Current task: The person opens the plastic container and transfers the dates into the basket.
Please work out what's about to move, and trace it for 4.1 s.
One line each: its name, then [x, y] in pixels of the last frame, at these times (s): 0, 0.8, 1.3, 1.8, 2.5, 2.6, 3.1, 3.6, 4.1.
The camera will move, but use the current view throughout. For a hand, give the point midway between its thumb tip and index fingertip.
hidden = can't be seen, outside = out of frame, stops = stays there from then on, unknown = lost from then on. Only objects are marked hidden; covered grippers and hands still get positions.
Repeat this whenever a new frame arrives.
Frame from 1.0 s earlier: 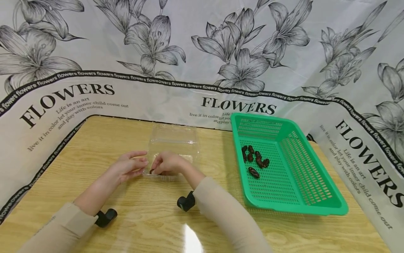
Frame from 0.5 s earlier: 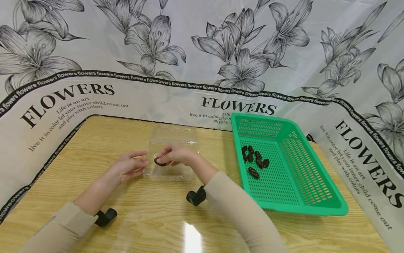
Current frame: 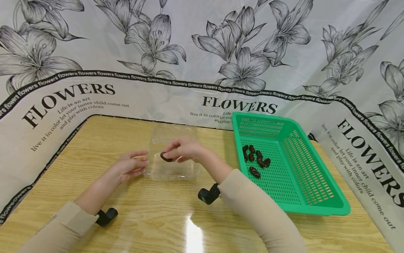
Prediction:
dark brown date: [166, 157] [194, 145] [218, 141] [239, 141] [256, 141] [258, 142] [262, 147] [267, 154] [264, 154]
right hand: [171, 155] [199, 143] [224, 138] [244, 138] [260, 138] [262, 139] [266, 145] [271, 151] [273, 153]

